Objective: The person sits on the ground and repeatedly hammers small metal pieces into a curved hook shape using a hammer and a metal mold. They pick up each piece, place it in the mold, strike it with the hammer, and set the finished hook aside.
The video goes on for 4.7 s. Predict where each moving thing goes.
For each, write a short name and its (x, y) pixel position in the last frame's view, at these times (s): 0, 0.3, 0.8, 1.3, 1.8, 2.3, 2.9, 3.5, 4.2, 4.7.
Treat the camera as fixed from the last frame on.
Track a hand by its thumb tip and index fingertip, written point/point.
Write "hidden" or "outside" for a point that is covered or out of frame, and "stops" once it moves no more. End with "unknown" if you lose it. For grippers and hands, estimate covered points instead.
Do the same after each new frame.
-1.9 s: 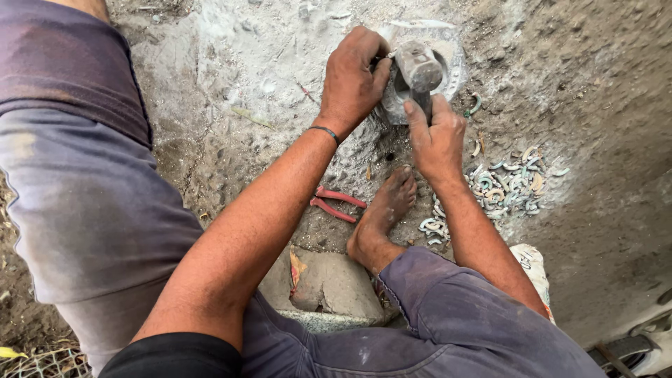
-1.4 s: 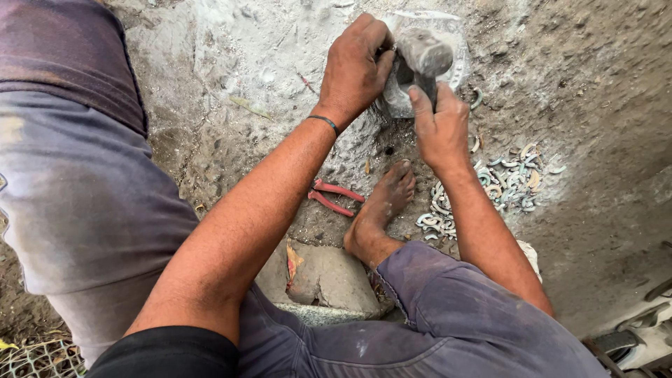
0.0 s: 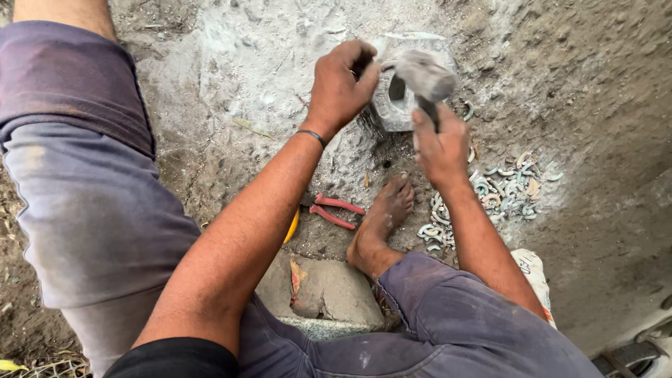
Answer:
metal hammer: (426, 90) (453, 85) (459, 78) (453, 88) (382, 176) (363, 185) stops
small curved metal piece: (386, 66) (385, 65) (388, 66) (391, 68) (391, 72) (425, 102) hidden hidden (406, 137) (365, 183)
left hand: (375, 65)/(371, 62) (376, 66)/(368, 68) (378, 69)/(373, 65) (362, 69)/(372, 49) (382, 78)/(383, 61) (419, 98)/(418, 88) (375, 25)/(375, 20) (402, 87)/(388, 95) (396, 139)/(406, 136) (354, 182)/(366, 175)
right hand: (415, 108)/(417, 124) (436, 114)/(430, 127) (438, 101)/(430, 120) (431, 115)/(428, 133) (376, 188)/(386, 185) (435, 110)/(442, 101) (421, 114)/(432, 118) (429, 117)/(436, 123) (546, 185)/(561, 196) (440, 262)/(455, 221)

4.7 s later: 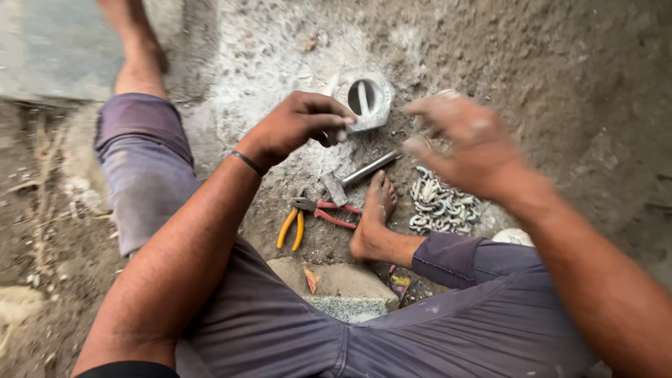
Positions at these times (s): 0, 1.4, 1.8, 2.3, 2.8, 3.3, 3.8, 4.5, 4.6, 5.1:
metal hammer: (355, 177) (355, 185) (349, 198) (400, 104) (388, 85) (368, 94) (366, 99) (370, 118) (363, 145) (341, 185)
small curved metal piece: (351, 121) hidden (337, 101) (352, 97) (354, 92) (350, 94) (351, 94) (353, 95) (354, 90) hidden
left hand: (343, 120)/(351, 117) (319, 109)/(321, 106) (333, 101)/(331, 98) (347, 97)/(347, 94) (344, 95)/(343, 93) (346, 96)/(343, 94) (349, 94)/(343, 94) (350, 97)/(343, 94) (349, 93)/(343, 92) (388, 109)/(381, 110)
right hand: (408, 146)/(408, 114) (365, 185)/(361, 178) (348, 207)/(359, 198) (390, 120)/(388, 134) (375, 107)/(379, 119) (367, 112)/(373, 125) (361, 112)/(375, 124) (364, 135)/(367, 151) (356, 159)/(364, 174) (395, 106)/(389, 103)

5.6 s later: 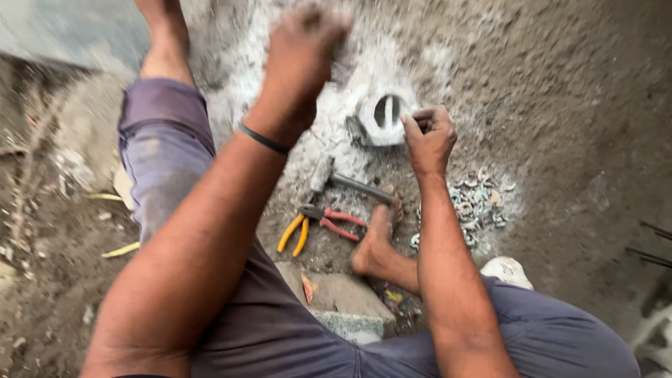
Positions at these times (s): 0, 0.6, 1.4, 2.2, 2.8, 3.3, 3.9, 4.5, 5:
red-handled pliers: (333, 219) (333, 219) (333, 219) (333, 219) (331, 229) (430, 181) (464, 166) (456, 191) (423, 185)
small curved metal piece: hidden hidden hidden hidden hidden (412, 73) (439, 99) (415, 148) (412, 133)
left hand: (343, 23)/(340, 28) (400, 35)/(383, 40) (410, 54)/(393, 54) (421, 80)/(418, 86) (406, 49)/(426, 55) (414, 83)/(422, 73) (437, 111)/(437, 97) (407, 150)/(404, 148) (417, 125)/(430, 121)
right hand: (406, 117)/(415, 115) (402, 130)/(407, 130) (396, 131)/(401, 131) (349, 180)/(356, 175) (333, 240)/(343, 224) (407, 184)/(416, 184) (444, 179)/(468, 191) (451, 198)/(469, 192) (410, 195)/(405, 191)

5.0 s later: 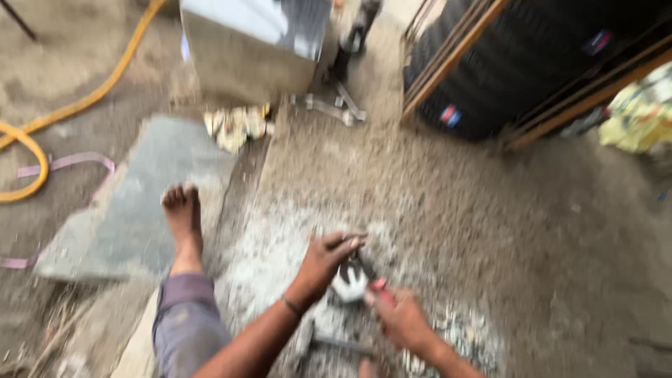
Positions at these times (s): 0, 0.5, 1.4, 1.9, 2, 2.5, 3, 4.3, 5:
red-handled pliers: (378, 286) (351, 312) (308, 350) stops
small curved metal piece: (357, 248) (353, 236) (347, 217) hidden hidden hidden hidden hidden hidden
left hand: (356, 239)/(364, 237) (297, 210)/(302, 199) (340, 222)/(351, 195) (325, 211)/(320, 193) (329, 209)/(322, 194) (333, 219)/(325, 206) (305, 224)/(302, 215) (344, 289)/(340, 272) (340, 284)/(336, 271)
right hand: (370, 294)/(367, 294) (344, 322)/(343, 331) (345, 261)/(353, 258) (355, 243)/(358, 244) (354, 246)/(360, 248) (341, 263)/(348, 260) (558, 338)/(556, 328) outside (387, 281)/(395, 277)

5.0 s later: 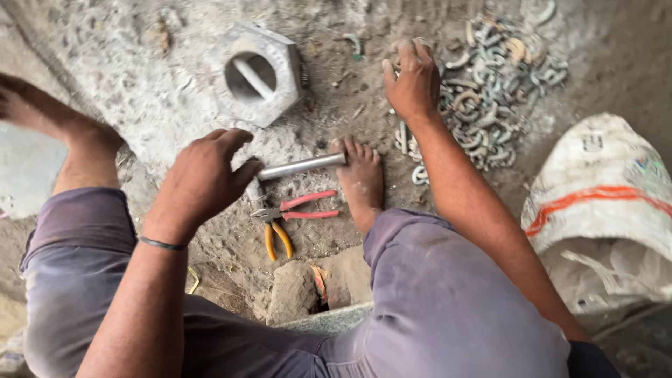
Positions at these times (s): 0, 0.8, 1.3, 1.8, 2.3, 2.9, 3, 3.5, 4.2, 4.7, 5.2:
metal hammer: (286, 169) (286, 169) (276, 183) (305, 180) (264, 107) (275, 103) (273, 100) (277, 111) (267, 76) (269, 98) (266, 78)
small curved metal piece: hidden (303, 103) (215, 131) (218, 116) (222, 103) (232, 104) (228, 104) (228, 103) (232, 105) (232, 108) (229, 97)
left hand: (257, 163)/(247, 140) (266, 144)/(256, 122) (208, 132)/(200, 130) (212, 120)/(204, 118) (218, 106)/(211, 106) (223, 108)/(218, 108) (224, 108)/(219, 108) (225, 109)/(218, 110) (223, 108)/(218, 101) (224, 107)/(219, 102) (221, 108)/(215, 93)
right hand: (384, 63)/(394, 48) (307, 106)/(300, 96) (287, 195)/(279, 171) (312, 202)/(327, 191) (262, 166)/(283, 165) (249, 143)/(264, 148) (274, 132)/(288, 134) (282, 141)/(302, 144) (268, 114)/(288, 124) (274, 130)/(299, 138) (275, 116)/(300, 125)

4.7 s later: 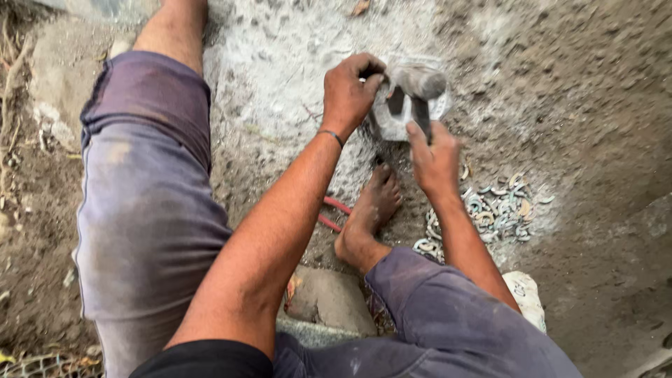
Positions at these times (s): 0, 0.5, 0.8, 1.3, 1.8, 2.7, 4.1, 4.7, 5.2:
metal hammer: (419, 97) (429, 82) (419, 94) (449, 95) (415, 95) (412, 96) (415, 86) (418, 85) (399, 113)
left hand: (381, 71)/(382, 64) (371, 68)/(380, 54) (368, 66)/(380, 53) (385, 73)/(380, 70) (388, 74)/(382, 71) (387, 79)/(379, 74) (386, 74)/(377, 72) (384, 76)/(377, 68) (379, 76)/(373, 72)
right hand: (414, 123)/(417, 141) (423, 115)/(422, 132) (416, 119)/(416, 129) (431, 122)/(423, 139) (402, 119)/(414, 137) (400, 111)/(410, 120) (408, 115)/(410, 133) (411, 112)/(412, 124) (394, 136)/(405, 148)

